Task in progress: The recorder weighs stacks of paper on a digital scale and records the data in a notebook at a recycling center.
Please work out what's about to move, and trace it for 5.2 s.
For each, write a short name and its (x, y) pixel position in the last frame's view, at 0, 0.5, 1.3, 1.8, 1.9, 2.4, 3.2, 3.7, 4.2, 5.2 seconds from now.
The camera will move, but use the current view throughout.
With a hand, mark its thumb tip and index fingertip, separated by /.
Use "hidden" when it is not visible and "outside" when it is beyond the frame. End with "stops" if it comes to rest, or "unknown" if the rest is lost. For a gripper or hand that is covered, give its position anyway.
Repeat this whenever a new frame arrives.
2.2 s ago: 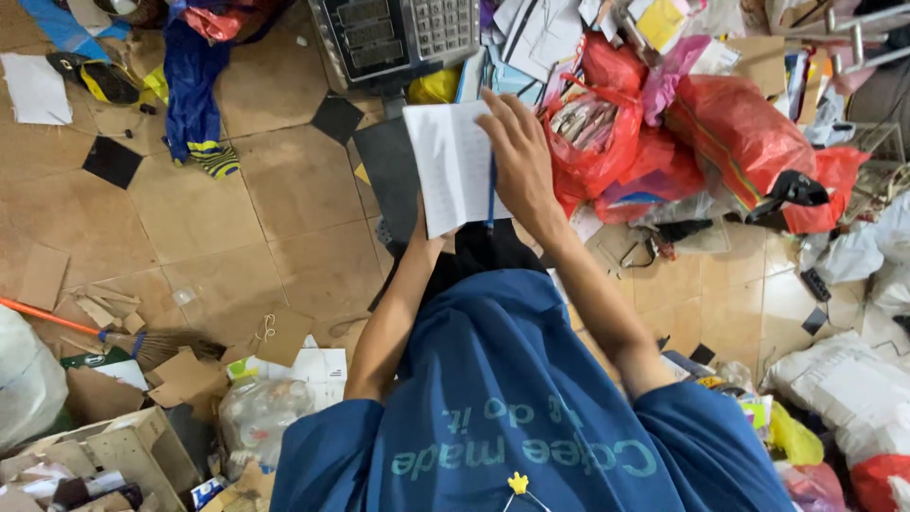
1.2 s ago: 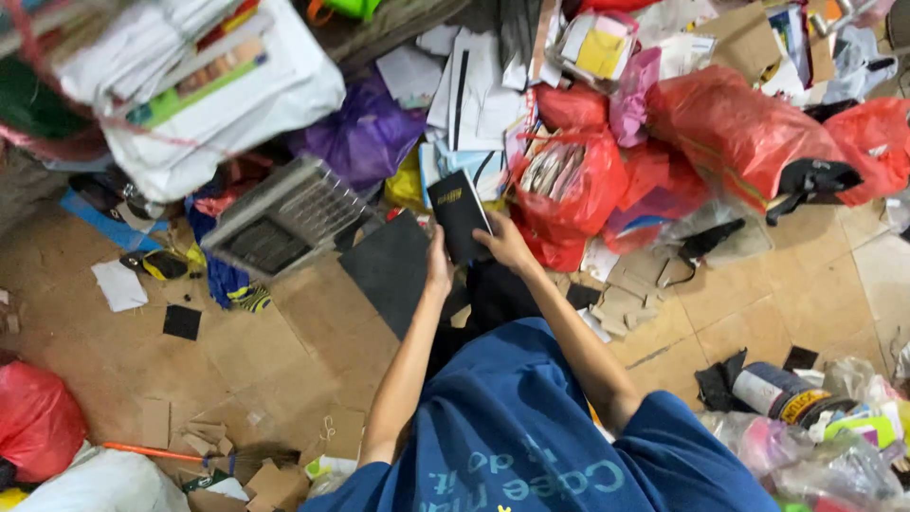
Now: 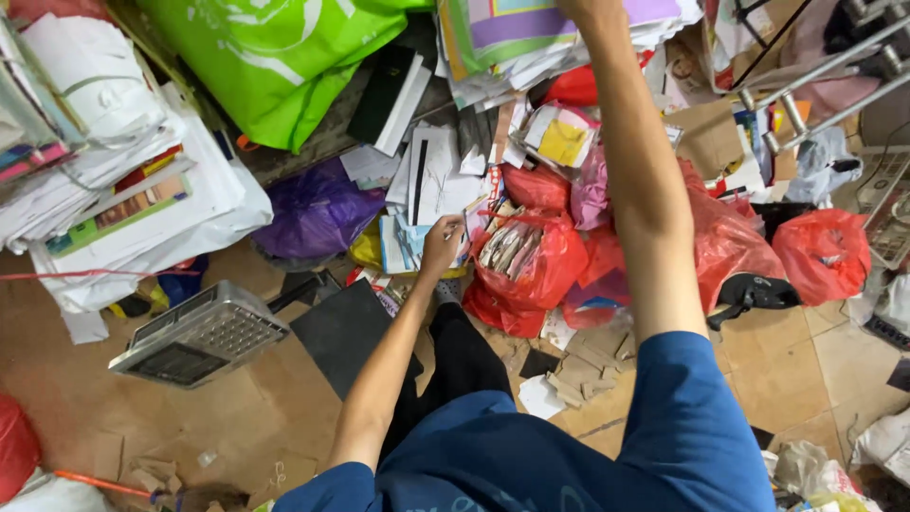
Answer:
tied paper stack with colorful map cover: (557, 22) (526, 25) (540, 286) (538, 393) (529, 363) (461, 258) (346, 330) (331, 282) (334, 279) (335, 255)
left hand: (462, 222)/(461, 215) (462, 93)/(472, 90) (500, 265)/(486, 251) (499, 364)/(495, 361) (491, 347)/(484, 341) (397, 292)/(385, 280) (331, 391)/(331, 398) (330, 360)/(352, 351) (334, 367)/(341, 362) (323, 378)/(321, 372)

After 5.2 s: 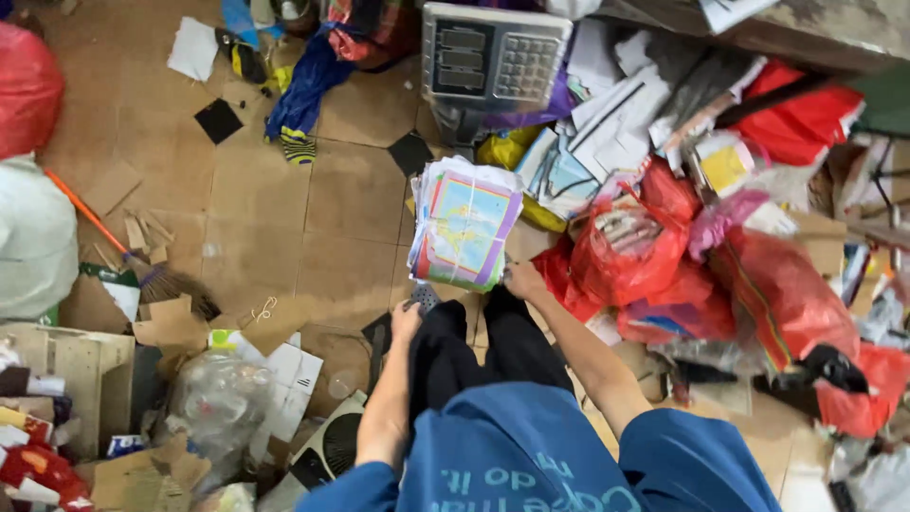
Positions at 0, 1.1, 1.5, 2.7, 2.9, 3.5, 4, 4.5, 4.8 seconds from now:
left hand: (419, 300)/(410, 297) (457, 117)/(452, 91) (502, 67)/(514, 16) (467, 50)/outside (478, 51)/outside (484, 58)/outside (483, 82)/outside (471, 74)/outside (471, 71)/outside
right hand: (506, 281)/(504, 274) (528, 154)/(550, 113) (528, 88)/(554, 34) (533, 30)/outside (530, 36)/outside (519, 50)/outside (535, 43)/(571, 2) (531, 48)/(570, 2) (514, 60)/outside

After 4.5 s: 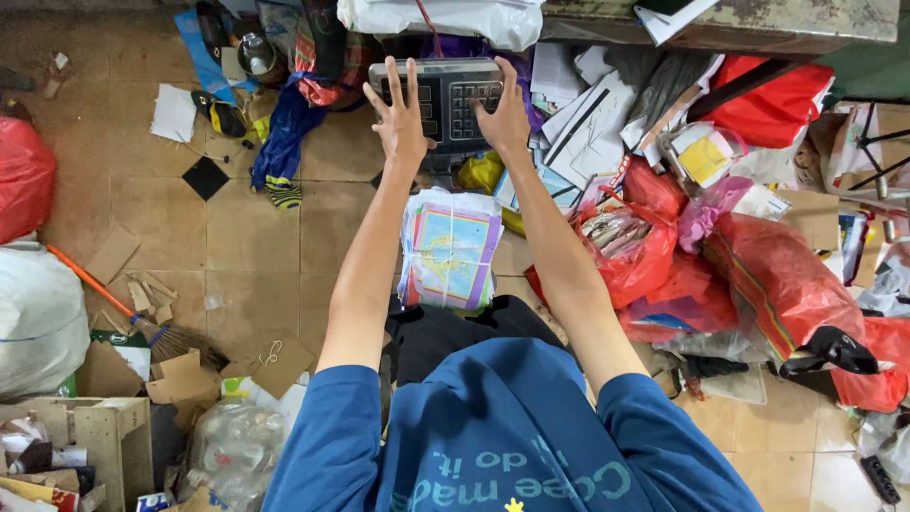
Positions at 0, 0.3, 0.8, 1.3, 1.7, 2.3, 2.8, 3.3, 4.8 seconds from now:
left hand: (416, 134)/(412, 57) (415, 131)/(412, 57) (418, 134)/(408, 54) (403, 126)/(410, 55) (406, 133)/(409, 55) (387, 126)/(408, 57) (388, 129)/(407, 56) (383, 125)/(406, 55) (386, 122)/(403, 52)
right hand: (470, 104)/(500, 57) (454, 119)/(501, 55) (464, 103)/(500, 50) (468, 109)/(502, 52) (468, 101)/(499, 53) (470, 106)/(500, 52) (473, 103)/(500, 52) (478, 113)/(499, 51) (455, 144)/(463, 84)

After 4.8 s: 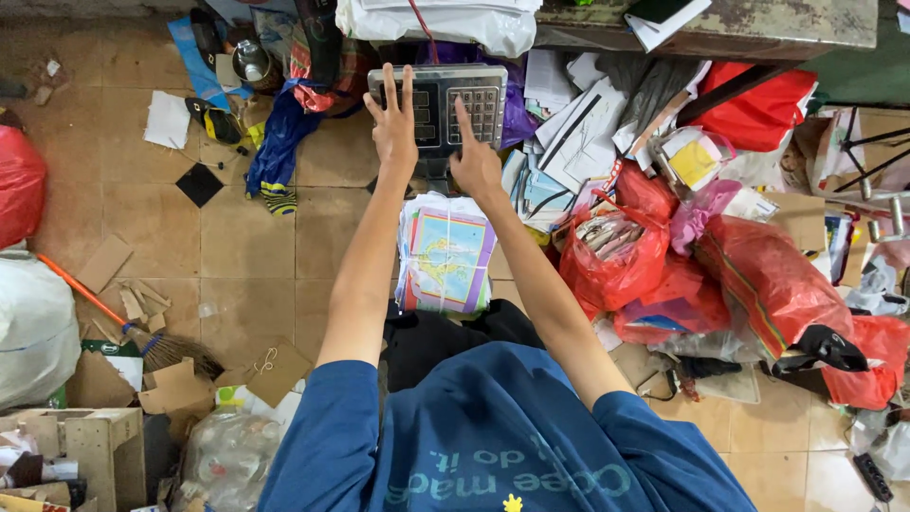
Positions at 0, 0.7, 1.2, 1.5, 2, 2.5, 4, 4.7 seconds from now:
left hand: (389, 134)/(406, 65) (386, 131)/(405, 61) (382, 131)/(401, 62) (380, 132)/(400, 62) (376, 134)/(393, 65) (373, 130)/(391, 63) (368, 112)/(384, 41) (415, 130)/(412, 40)
right hand: (459, 155)/(466, 96) (461, 161)/(475, 106) (453, 182)/(470, 125) (466, 155)/(485, 96) (455, 161)/(460, 104) (439, 157)/(444, 100) (463, 263)/(462, 242) (497, 242)/(510, 212)

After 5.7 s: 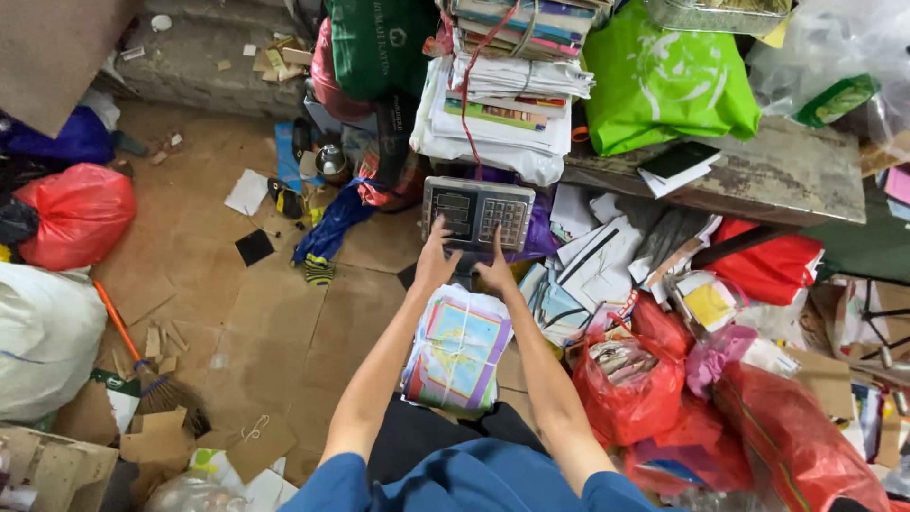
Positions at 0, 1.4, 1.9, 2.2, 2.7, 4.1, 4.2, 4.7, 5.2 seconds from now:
left hand: (458, 254)/(441, 219) (461, 262)/(467, 221) (461, 263)/(466, 220) (465, 263)/(467, 221) (466, 267)/(469, 222) (443, 290)/(444, 248) (435, 302)/(431, 261) (415, 338)/(409, 332) (423, 382)/(423, 387)
right hand: (480, 259)/(501, 223) (477, 265)/(477, 225) (476, 261)/(476, 220) (478, 262)/(477, 221) (480, 254)/(482, 213) (472, 268)/(480, 226) (469, 271)/(478, 228) (541, 357)/(556, 333) (612, 322)/(624, 317)

